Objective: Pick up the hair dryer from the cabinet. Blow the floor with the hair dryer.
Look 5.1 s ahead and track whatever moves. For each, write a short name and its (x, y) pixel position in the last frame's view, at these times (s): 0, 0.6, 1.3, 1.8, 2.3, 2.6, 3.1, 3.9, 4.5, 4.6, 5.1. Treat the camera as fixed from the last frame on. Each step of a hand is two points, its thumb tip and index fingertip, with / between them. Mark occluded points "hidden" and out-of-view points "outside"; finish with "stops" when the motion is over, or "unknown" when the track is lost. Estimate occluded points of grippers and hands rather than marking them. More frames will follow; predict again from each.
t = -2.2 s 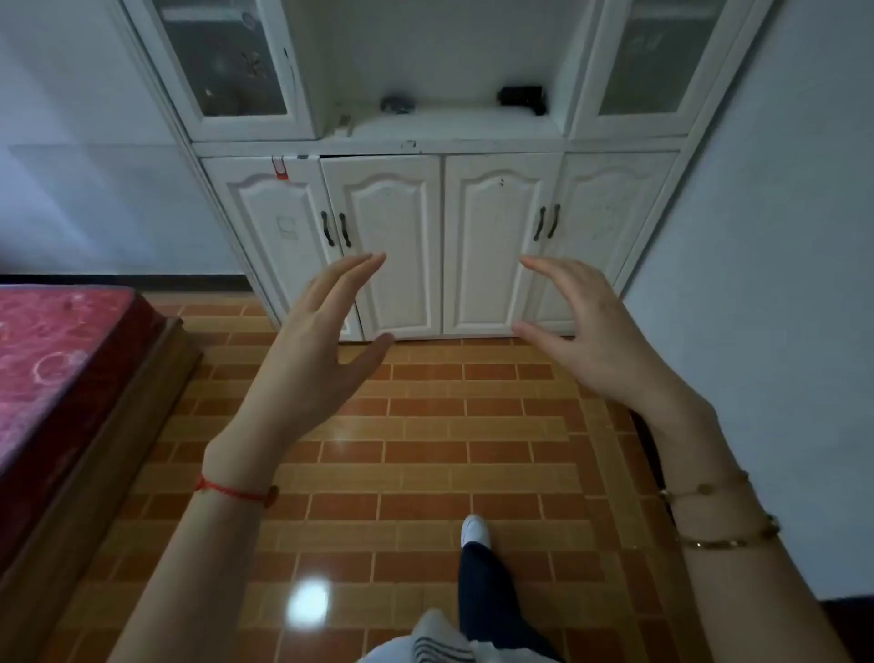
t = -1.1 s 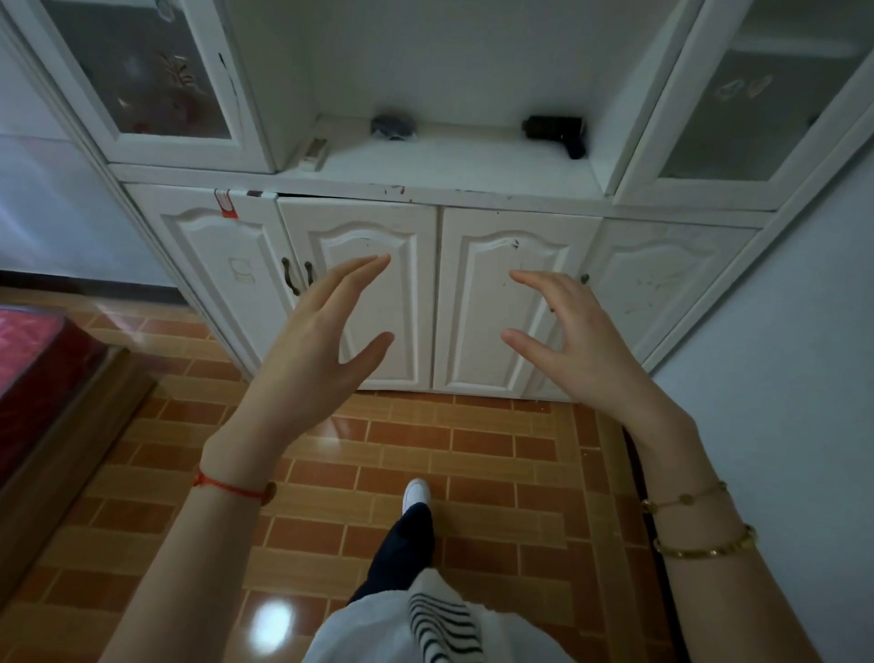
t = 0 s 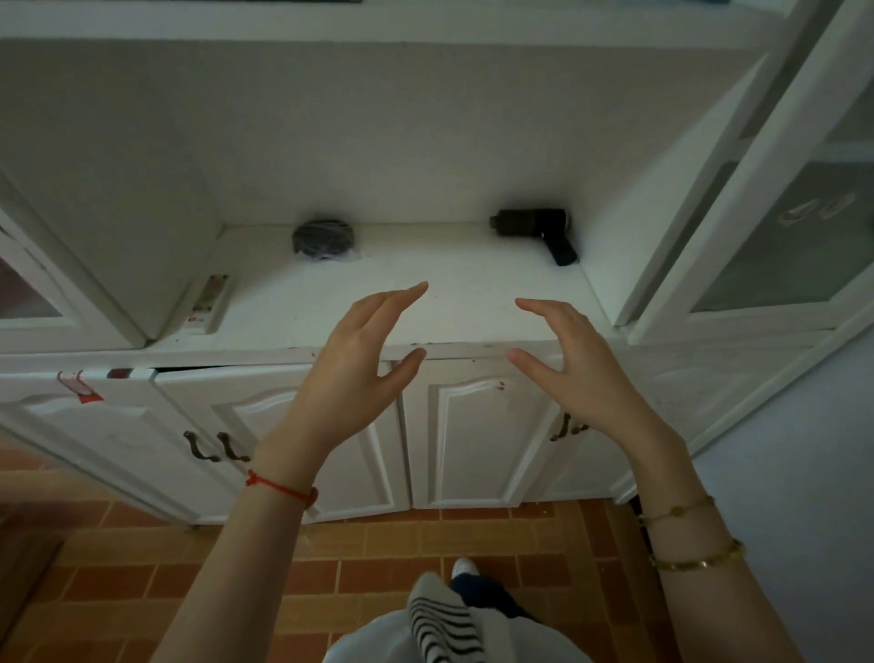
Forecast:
black handheld hair dryer: (538, 224) (538, 224) (537, 222) (537, 223) (519, 210) (520, 217) (567, 267) (746, 424) outside outside outside
left hand: (422, 348)/(420, 283) (476, 260)/(470, 228) (466, 244)/(464, 217) (471, 242)/(469, 215) (491, 201)/(459, 204) (492, 196)/(481, 198) (525, 235)/(526, 236) (696, 360)/(703, 358) outside outside outside
right hand: (510, 350)/(517, 299) (549, 240)/(572, 231) (544, 235)/(566, 230) (546, 234)/(559, 241) (528, 234)/(543, 228) (527, 246)/(550, 232) (561, 281)/(546, 289) (708, 455)/(703, 451) outside outside outside

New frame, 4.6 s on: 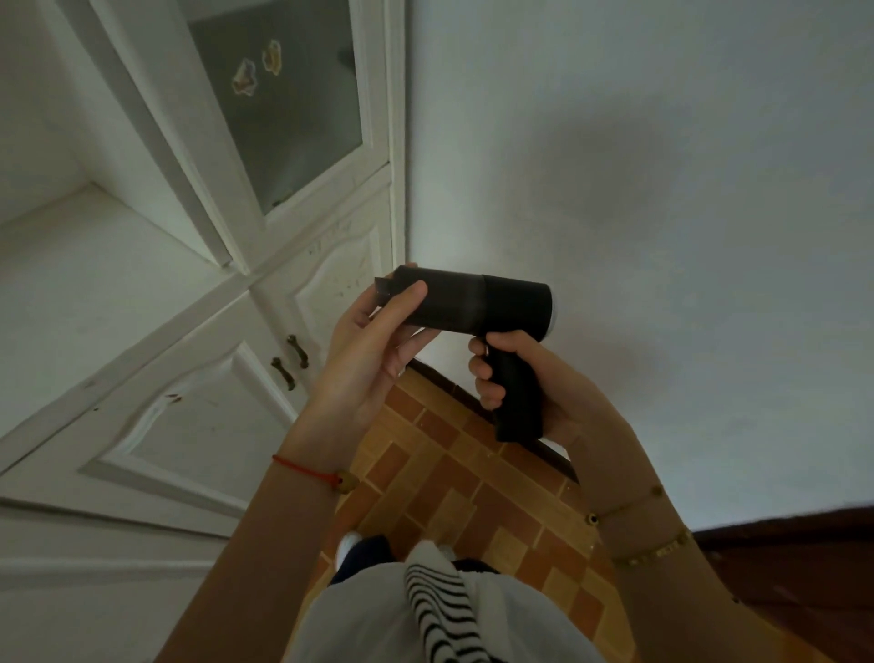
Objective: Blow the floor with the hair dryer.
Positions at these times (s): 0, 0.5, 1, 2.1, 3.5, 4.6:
black handheld hair dryer: (486, 308) (465, 263) (439, 246) (483, 246) (393, 405) (373, 416)
left hand: (422, 291)/(423, 278) (407, 252)/(410, 244) (390, 233)/(398, 229) (436, 235)/(438, 233) (365, 443)/(363, 435) (357, 459)/(351, 446)
right hand: (476, 341)/(474, 356) (460, 299)/(454, 313) (437, 284)/(434, 295) (477, 284)/(477, 294) (387, 410)/(394, 417) (366, 420)/(371, 428)

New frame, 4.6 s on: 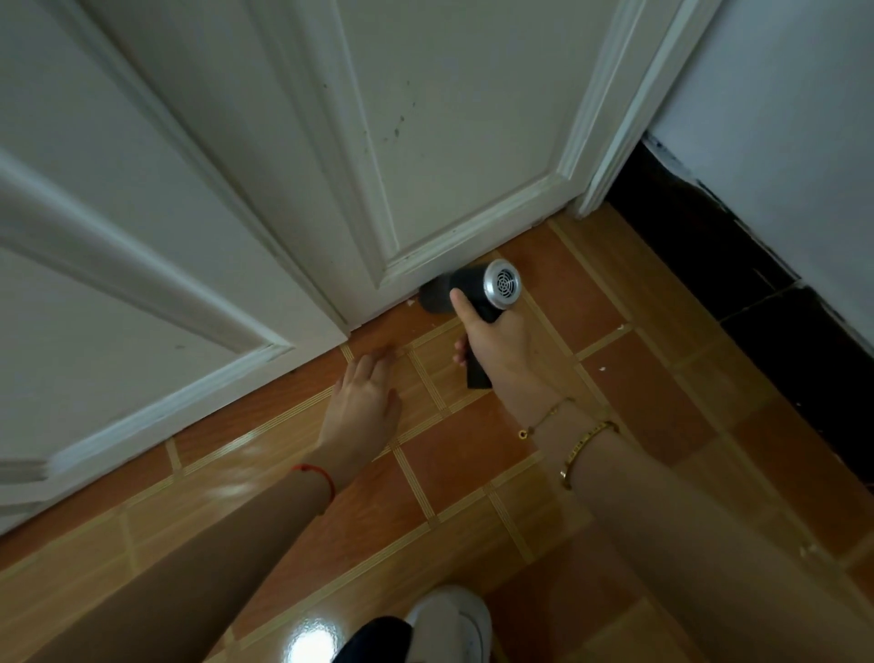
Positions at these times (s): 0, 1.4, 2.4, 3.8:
black handheld hair dryer: (475, 290) (660, 363) (625, 416) outside
left hand: (391, 393)/(390, 353) (493, 395)/(497, 340) (507, 406)/(542, 353) (750, 532)/(807, 509)
right hand: (451, 296)/(458, 324) (636, 372)/(661, 392) (598, 429)/(622, 416) outside

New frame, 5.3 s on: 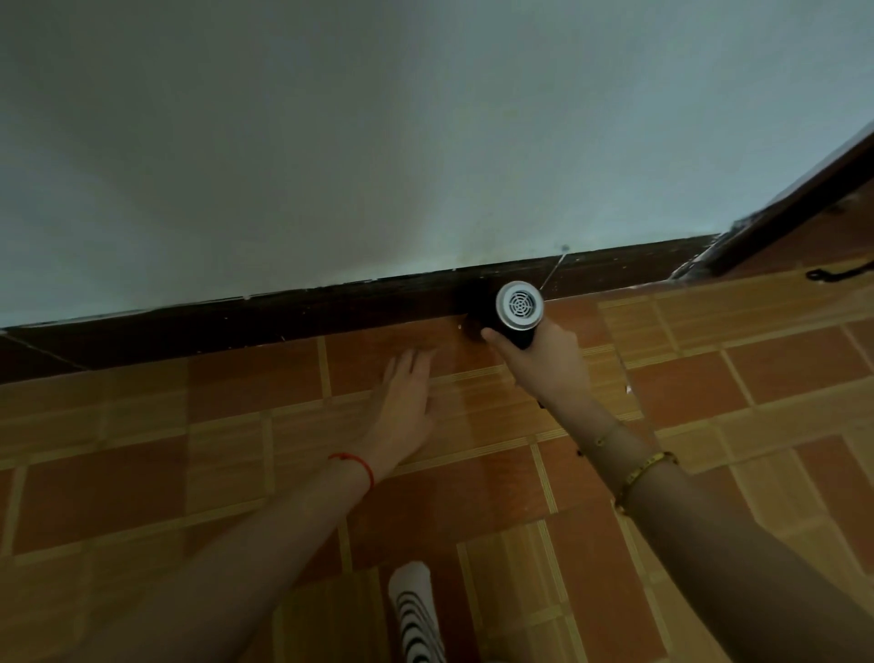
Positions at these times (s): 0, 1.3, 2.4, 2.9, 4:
black handheld hair dryer: (508, 316) (624, 376) (545, 349) (491, 323) (832, 578)
left hand: (423, 395)/(434, 343) (508, 420)/(531, 364) (473, 421)/(486, 378) (429, 413)/(442, 372) (645, 518)/(672, 475)
right hand: (484, 328)/(513, 320) (602, 387)/(626, 400) (524, 366)/(541, 363) (470, 339)/(496, 322) (801, 572)/(824, 592)

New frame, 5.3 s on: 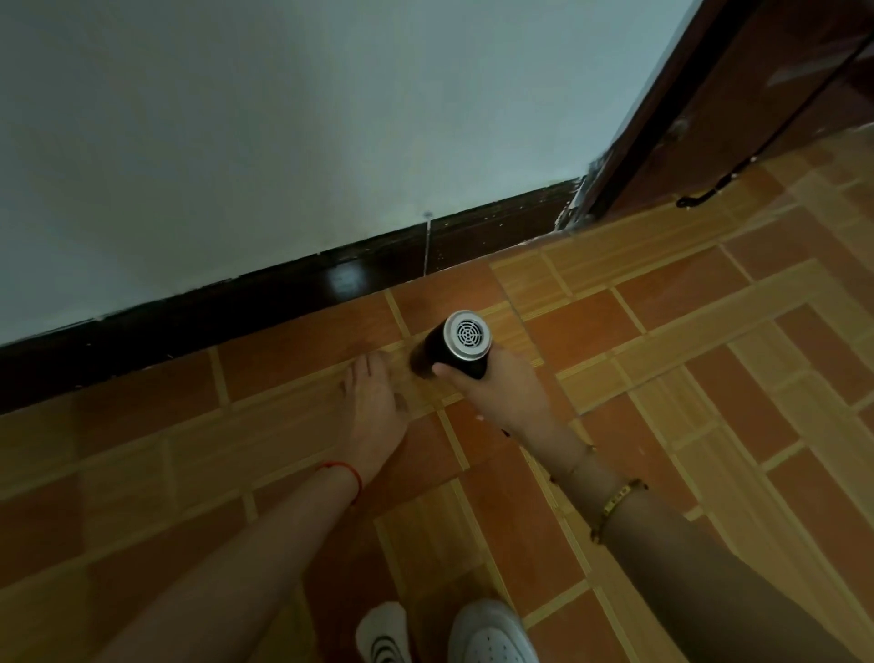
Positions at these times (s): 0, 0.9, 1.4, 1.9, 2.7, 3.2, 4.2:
black handheld hair dryer: (455, 346) (528, 265) (561, 241) (561, 238) (404, 291) (264, 347) (42, 413)
left hand: (389, 398)/(382, 359) (429, 353)/(445, 302) (452, 336)/(461, 289) (459, 335)/(466, 289) (350, 393)/(350, 340) (238, 438)/(227, 387) outside
right hand: (435, 364)/(461, 345) (505, 269)/(533, 276) (536, 245)/(560, 262) (539, 243)/(567, 255) (380, 305)/(417, 280) (249, 367)/(281, 318) (19, 450)/(65, 386)

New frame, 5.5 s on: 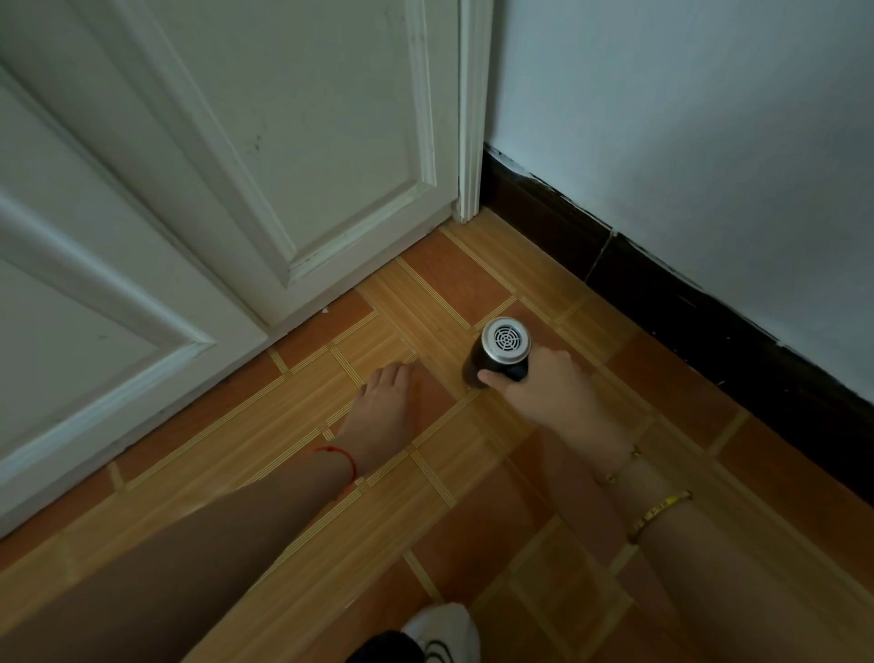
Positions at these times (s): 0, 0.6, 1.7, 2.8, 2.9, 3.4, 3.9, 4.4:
black handheld hair dryer: (498, 353) (421, 312) (317, 323) (249, 389) (245, 396) (286, 399) (333, 401) (425, 381)
left hand: (405, 410)/(410, 360) (341, 409)/(351, 356) (269, 426)/(263, 374) (203, 496)/(179, 445) (221, 494)/(184, 447) (274, 511)/(230, 457) (294, 494)/(257, 439) (363, 472)/(334, 410)
right hand: (480, 373)/(511, 355) (405, 324)/(423, 329) (301, 341)/(318, 353) (230, 415)/(261, 391) (230, 421)/(260, 397) (271, 424)/(302, 395) (318, 428)/(350, 400) (411, 402)/(435, 383)

